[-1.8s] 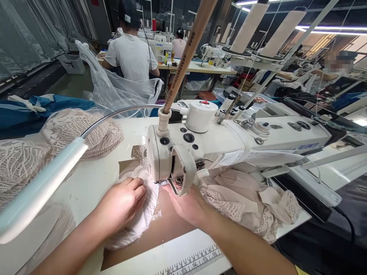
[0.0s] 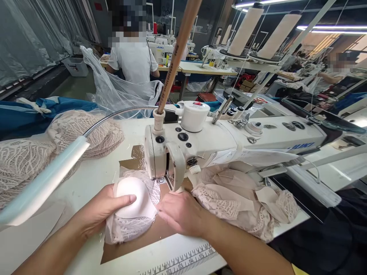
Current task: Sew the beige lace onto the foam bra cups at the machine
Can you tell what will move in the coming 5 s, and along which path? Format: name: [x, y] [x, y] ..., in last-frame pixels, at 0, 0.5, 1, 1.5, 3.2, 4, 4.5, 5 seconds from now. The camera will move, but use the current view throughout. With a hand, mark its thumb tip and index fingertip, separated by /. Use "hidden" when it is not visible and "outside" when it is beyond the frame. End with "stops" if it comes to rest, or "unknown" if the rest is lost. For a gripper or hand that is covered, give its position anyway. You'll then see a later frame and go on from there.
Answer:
foam bra cup with beige lace: [134, 203] [134, 203] [134, 200] [134, 197] [130, 179] stops
left hand: [138, 195]/[143, 189] [142, 195]/[144, 184] [140, 189]/[143, 179] [141, 188]/[144, 185] [148, 199]/[148, 202] [146, 198]/[157, 193] [151, 202]/[160, 194] [145, 201]/[155, 195]
right hand: [161, 212]/[163, 213] [170, 200]/[163, 201] [169, 196]/[161, 193] [169, 194]/[159, 187] [169, 198]/[160, 198] [169, 201]/[153, 190] [169, 199]/[156, 187] [169, 199]/[156, 191]

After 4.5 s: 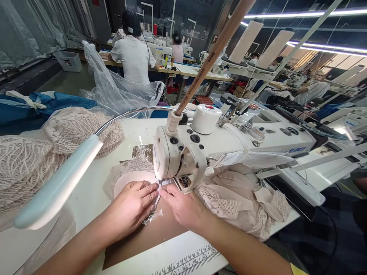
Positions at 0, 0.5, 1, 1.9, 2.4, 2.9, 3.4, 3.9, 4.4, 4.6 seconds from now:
foam bra cup with beige lace: [130, 180] [130, 180] [131, 181] [126, 181] [126, 179] [125, 175] [125, 165] [124, 165] [112, 173] [112, 173]
foam bra cup with beige lace: [34, 241] [34, 241] [34, 241] [34, 241] [34, 241] [34, 241] [34, 241] [34, 241] [27, 262] [109, 273]
left hand: [155, 203]/[163, 195] [150, 203]/[159, 196] [152, 205]/[154, 207] [155, 194]/[155, 197] [153, 199]/[160, 196] [152, 193]/[156, 191] [144, 180]/[147, 178] [127, 181]/[131, 167] outside/[12, 256] [93, 268]/[106, 234]
right hand: [172, 200]/[159, 188] [172, 200]/[159, 192] [172, 203]/[161, 201] [172, 198]/[162, 195] [171, 200]/[161, 196] [171, 195]/[161, 188] [169, 194]/[160, 189] [171, 194]/[160, 191] [172, 196]/[163, 198] [171, 197]/[163, 197]

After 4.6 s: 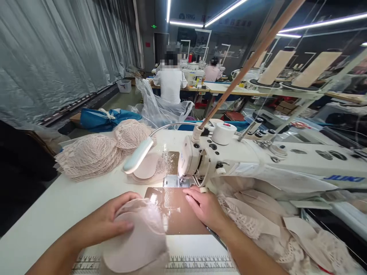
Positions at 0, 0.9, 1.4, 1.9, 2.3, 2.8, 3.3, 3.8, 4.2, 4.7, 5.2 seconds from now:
foam bra cup with beige lace: [138, 238] [166, 226] [166, 222] [165, 224] [161, 217] [161, 218] [158, 215] [157, 215] [157, 214] [157, 205] [159, 194]
left hand: [136, 218]/[142, 205] [178, 199]/[182, 195] [176, 198]/[181, 189] [178, 196]/[178, 194] [169, 190]/[178, 187] [178, 197]/[178, 196] [173, 190]/[178, 193] [172, 193]/[180, 195] [174, 192]/[181, 193] [174, 190]/[178, 193] [172, 193]/[178, 185]
right hand: [190, 196]/[183, 195] [187, 202]/[183, 197] [187, 199]/[185, 195] [188, 197]/[188, 200] [192, 196]/[190, 201] [188, 199]/[186, 200] [190, 196]/[183, 191] [188, 195]/[180, 188] [187, 194]/[181, 188] [188, 195]/[181, 190] [190, 196]/[182, 190]

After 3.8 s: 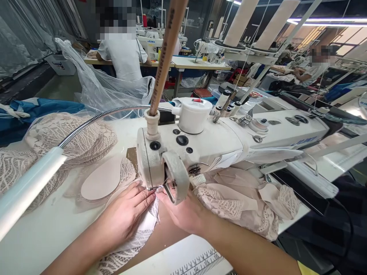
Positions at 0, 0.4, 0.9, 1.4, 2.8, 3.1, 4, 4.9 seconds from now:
foam bra cup with beige lace: [135, 228] [135, 226] [133, 216] [132, 204] [129, 194] [128, 191] [129, 191] [128, 187]
left hand: [144, 205]/[155, 202] [146, 203]/[157, 199] [146, 201]/[152, 201] [143, 206]/[150, 192] [148, 213]/[158, 202] [150, 209]/[160, 198] [145, 221]/[156, 217] [149, 208]/[153, 207]
right hand: [165, 200]/[154, 194] [164, 198]/[155, 192] [165, 199]/[157, 195] [168, 200]/[157, 196] [173, 208]/[161, 205] [169, 203]/[158, 201] [171, 216]/[159, 218] [169, 220]/[166, 223]

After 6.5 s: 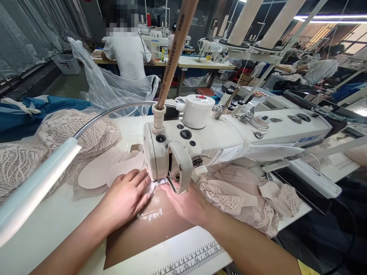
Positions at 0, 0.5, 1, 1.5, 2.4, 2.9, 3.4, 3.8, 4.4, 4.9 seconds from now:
foam bra cup with beige lace: [96, 173] [80, 205] [74, 205] stops
foam bra cup with beige lace: [126, 170] [142, 197] [139, 195] [137, 192] [128, 184] [119, 178] [111, 181] [135, 229] [131, 235] [139, 256]
small dark thread snips: hidden hidden hidden hidden hidden hidden [189, 216] [183, 201] [179, 202] [162, 205]
left hand: [148, 193]/[146, 193] [155, 207]/[158, 204] [156, 204]/[158, 202] [154, 200]/[151, 205] [149, 197]/[152, 201] [144, 189]/[150, 187] [138, 186]/[142, 175] [141, 261]/[161, 260] [135, 202]/[137, 193] [151, 213]/[146, 218]
right hand: [170, 191]/[162, 189] [171, 195]/[166, 194] [169, 206]/[170, 206] [168, 209]/[169, 208] [165, 206]/[163, 199] [166, 198]/[162, 193] [198, 225]/[191, 216] [192, 202]/[192, 210] [186, 205]/[179, 209] [155, 214]/[155, 209]

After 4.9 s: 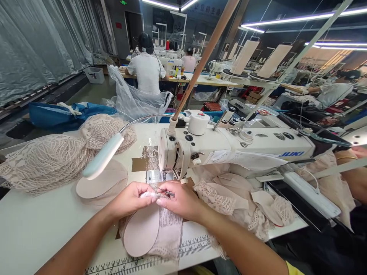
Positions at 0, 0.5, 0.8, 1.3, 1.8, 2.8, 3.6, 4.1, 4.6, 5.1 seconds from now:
foam bra cup with beige lace: [102, 182] [102, 182] [102, 182] [102, 182] [102, 182] [102, 182] [123, 182] [130, 209] [132, 220] [136, 227]
foam bra cup with beige lace: [146, 228] [146, 228] [148, 230] [150, 234] [155, 236] [157, 236] [152, 237] [176, 230] stops
small dark thread snips: [167, 194] [174, 190] [168, 196] [165, 197] [162, 198] [164, 202] [149, 227] [168, 189] [161, 194] [164, 187]
left hand: [158, 197]/[153, 203] [157, 197]/[156, 202] [159, 199]/[158, 205] [157, 207]/[155, 208] [148, 201]/[154, 188] [158, 205]/[155, 217] [134, 176]/[130, 164] [138, 183]/[137, 192] [143, 198]/[148, 180] [153, 198]/[148, 206]
right hand: [160, 200]/[160, 197] [169, 194]/[163, 189] [164, 202]/[161, 196] [159, 201]/[159, 195] [155, 206]/[157, 204] [160, 208]/[156, 203] [159, 224]/[150, 220] [162, 195]/[160, 188] [154, 195]/[156, 200] [161, 191]/[156, 187]

